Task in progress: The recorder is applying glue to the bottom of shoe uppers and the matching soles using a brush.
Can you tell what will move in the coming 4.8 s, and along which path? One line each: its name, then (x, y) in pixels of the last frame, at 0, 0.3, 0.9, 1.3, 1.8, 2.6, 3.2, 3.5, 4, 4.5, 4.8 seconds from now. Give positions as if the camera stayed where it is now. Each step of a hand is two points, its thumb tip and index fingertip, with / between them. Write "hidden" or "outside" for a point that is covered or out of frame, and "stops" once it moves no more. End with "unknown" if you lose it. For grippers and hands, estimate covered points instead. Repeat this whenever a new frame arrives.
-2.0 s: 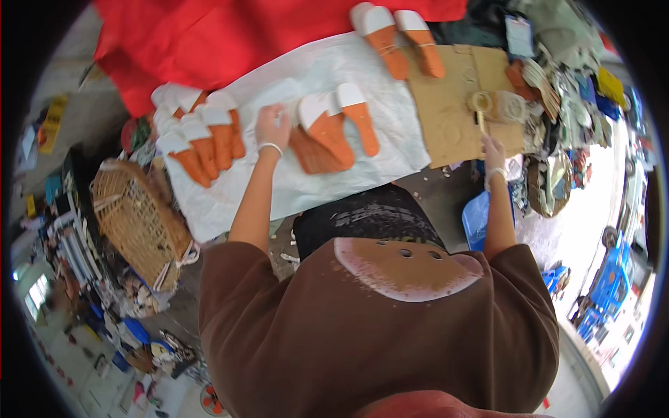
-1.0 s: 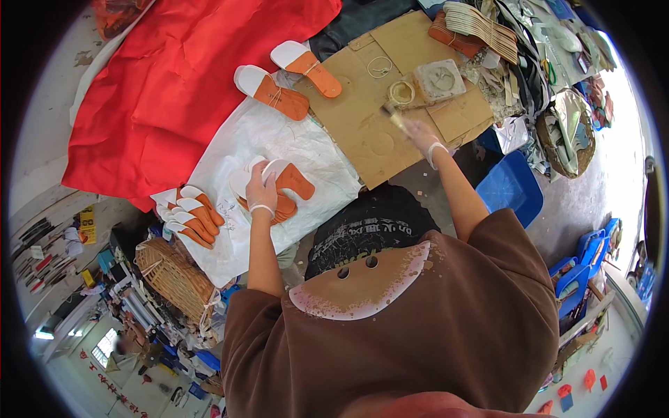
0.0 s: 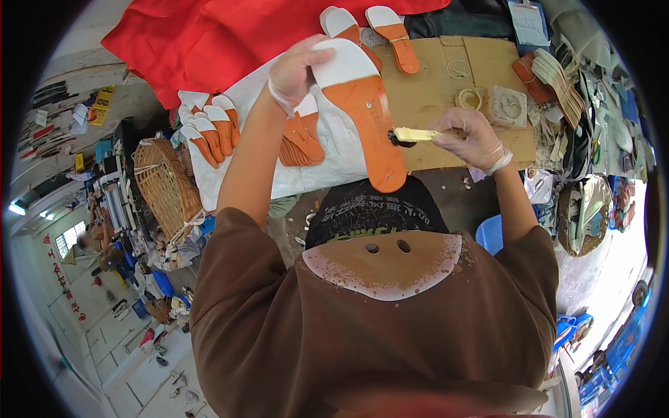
glue brush: (416, 136) (454, 105) (409, 103) (452, 80) (403, 82) (435, 99) (377, 120) (413, 75) (404, 30) (387, 68) (398, 56)
orange insole with white toe: (364, 111) (354, 68) (379, 63) (356, 50) (378, 101) (347, 82) (369, 75) (346, 81) (377, 79) (377, 117) (369, 127)
left hand: (331, 50)/(342, 45) (285, 50)/(288, 38) (376, 122)/(357, 124) (358, 100)/(362, 81) (347, 57)/(352, 46) (290, 54)/(305, 44) (343, 102)/(329, 99) (337, 88)/(329, 86) (364, 90)/(327, 68) (377, 127)/(376, 129) (368, 132)/(368, 132)
right hand: (436, 142)/(437, 133) (468, 121)/(470, 119) (422, 125)/(428, 123) (461, 100)/(450, 107) (420, 96)/(420, 93) (448, 120)/(449, 115) (396, 131)/(402, 126) (410, 107)/(418, 95) (385, 62)/(400, 55) (402, 81)/(416, 77) (412, 72)/(426, 68)

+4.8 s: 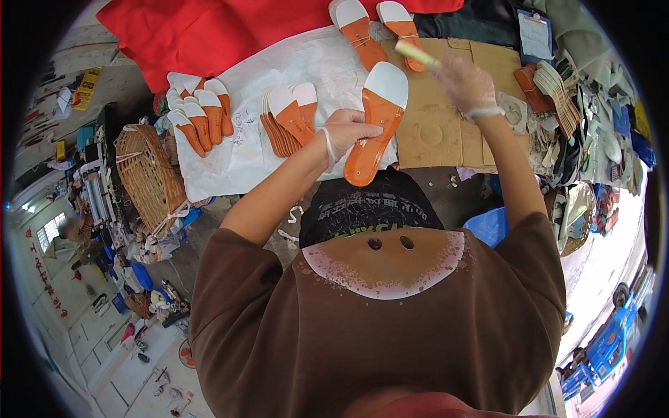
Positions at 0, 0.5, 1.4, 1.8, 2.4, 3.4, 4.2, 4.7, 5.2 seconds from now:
glue brush: (417, 54) (416, 81) (371, 107) (392, 118) (374, 108) (344, 77) (282, 109) (342, 98) (472, 120)
orange insole with white toe: (377, 121) (371, 124) (352, 97) (340, 110) (360, 139) (208, 145) (208, 119) (190, 123) (193, 130)
left hand: (379, 127)/(378, 127) (372, 131)/(374, 130) (328, 109)/(329, 106) (317, 119)/(319, 114) (334, 124)/(342, 113) (212, 150)/(210, 150) (211, 129)/(209, 129) (198, 124)/(178, 128) (291, 104)/(279, 88)
right hand: (429, 72)/(442, 69) (432, 97)/(443, 93) (386, 120)/(395, 122) (408, 127)/(417, 132) (392, 120)/(399, 124) (354, 89)/(358, 96) (287, 119)/(295, 122) (345, 113)/(354, 118) (470, 135)/(475, 143)

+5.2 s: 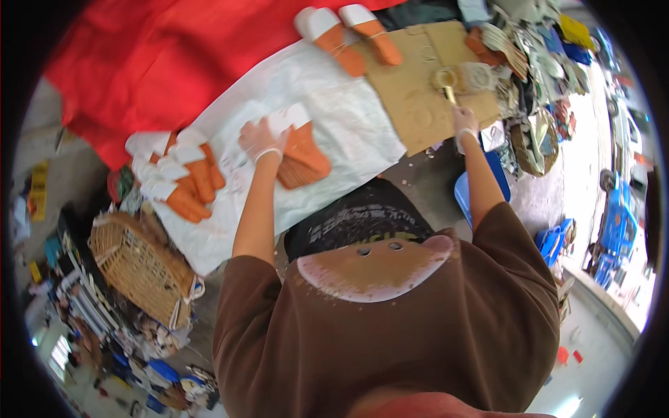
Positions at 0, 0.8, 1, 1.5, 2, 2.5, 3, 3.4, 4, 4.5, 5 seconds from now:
glue brush: (450, 93) (451, 87) (438, 104) (449, 77) (456, 130) (472, 66) (438, 122) (451, 75) (417, 69) (443, 129) (427, 85)
orange insole with white toe: (304, 143) (334, 132) (362, 122) (418, 110) (418, 108) (452, 85) (443, 71) (423, 67) (420, 127) (391, 110) (434, 88)
left hand: (283, 131)/(265, 119) (305, 130)/(296, 115) (334, 102)/(324, 92) (398, 49)/(382, 44) (391, 43)/(390, 41) (419, 94)/(407, 67) (430, 110)/(428, 111) (406, 68)/(412, 51) (394, 64)/(395, 64) (335, 66)/(339, 61) (418, 112)/(417, 109)
right hand: (453, 107)/(457, 111) (455, 93)/(448, 99) (446, 106)/(435, 115) (464, 84)/(464, 78) (471, 125)/(469, 120) (479, 84)/(478, 84) (451, 126)/(451, 122) (465, 89)/(455, 98) (431, 82)/(430, 80) (459, 135)/(457, 130) (438, 102)/(439, 104)

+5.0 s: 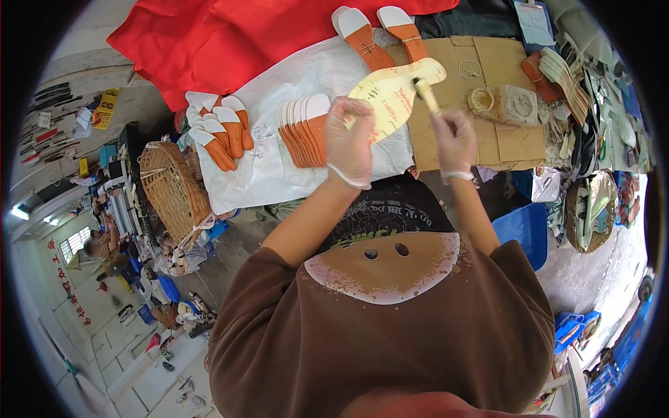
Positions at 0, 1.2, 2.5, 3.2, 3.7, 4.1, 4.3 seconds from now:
glue brush: (426, 95) (438, 32) (417, 102) (388, 98) (397, 128) (393, 100) (383, 121)
orange insole with white toe: (392, 94) (406, 105) (379, 124) (351, 102) (332, 134) (351, 144) (332, 140)
left hand: (371, 117)/(366, 113) (403, 127)/(401, 123) (373, 126)/(378, 125) (332, 122)/(329, 121) (301, 137)/(306, 124) (307, 135)/(308, 119) (292, 132)/(296, 118)
right hand: (434, 115)/(439, 118) (421, 68)/(433, 61) (446, 102)/(455, 101) (407, 111)/(418, 117) (415, 140)/(427, 141) (411, 118)/(420, 119) (409, 128)/(418, 122)

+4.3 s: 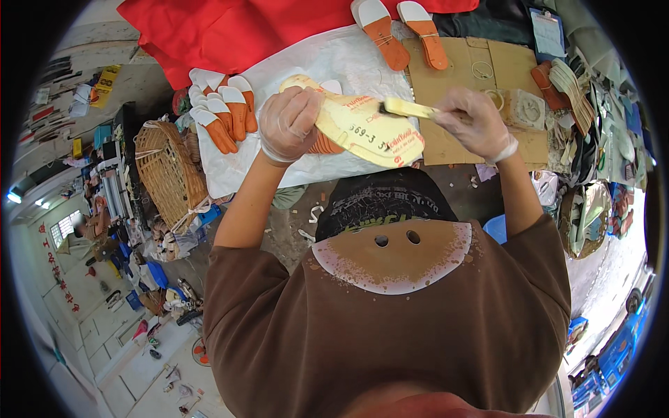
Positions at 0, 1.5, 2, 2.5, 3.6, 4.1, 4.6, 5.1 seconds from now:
glue brush: (409, 109) (324, 89) (438, 101) (496, 113) (482, 119) (453, 84) (438, 131) (485, 78)
orange insole with white toe: (356, 122) (238, 113) (224, 112) (227, 120) stops
orange insole with white toe: (331, 145) (331, 145) (331, 145) (331, 145) (351, 112) (405, 104) (394, 106) (413, 67)
left hand: (313, 112)/(322, 96) (244, 124)/(241, 126) (234, 118)/(212, 119) (335, 107)/(326, 80) (342, 86)/(341, 75) (394, 43)/(400, 40) (379, 44)/(388, 42) (373, 72)/(360, 45)
right hand: (435, 118)/(443, 114) (332, 103)/(340, 109) (440, 116)/(439, 127) (494, 123)/(502, 130) (490, 126)/(479, 131) (469, 99)/(474, 90) (460, 132)/(459, 122) (492, 99)/(496, 98)

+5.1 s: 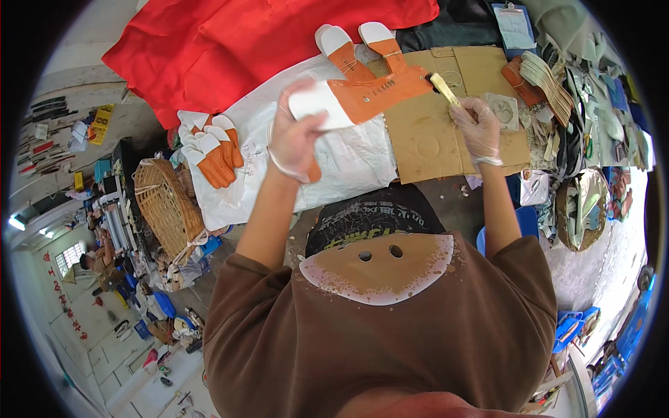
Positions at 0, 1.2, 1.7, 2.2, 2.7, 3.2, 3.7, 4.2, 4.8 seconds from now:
glue brush: (444, 90) (408, 86) (384, 81) (405, 143) (400, 102) (410, 76) (392, 36) (381, 75) (387, 111)
orange insole with white toe: (361, 97) (350, 89) (363, 134) (344, 118) (374, 97) (349, 100) (376, 104) (370, 120) (356, 129)
left hand: (322, 110)/(308, 85) (338, 93)/(334, 80) (331, 75)/(345, 72) (294, 78)/(310, 73) (360, 119)/(347, 110) (347, 102)/(342, 99) (360, 110)/(341, 99) (371, 125)/(372, 123) (355, 134)/(358, 134)
right hand: (453, 111)/(458, 108) (423, 102)/(418, 105) (399, 100)/(398, 94) (425, 143)/(424, 137) (411, 120)/(415, 117) (398, 112)/(405, 95) (383, 70)/(395, 58) (398, 86)/(408, 80) (414, 109)/(423, 104)

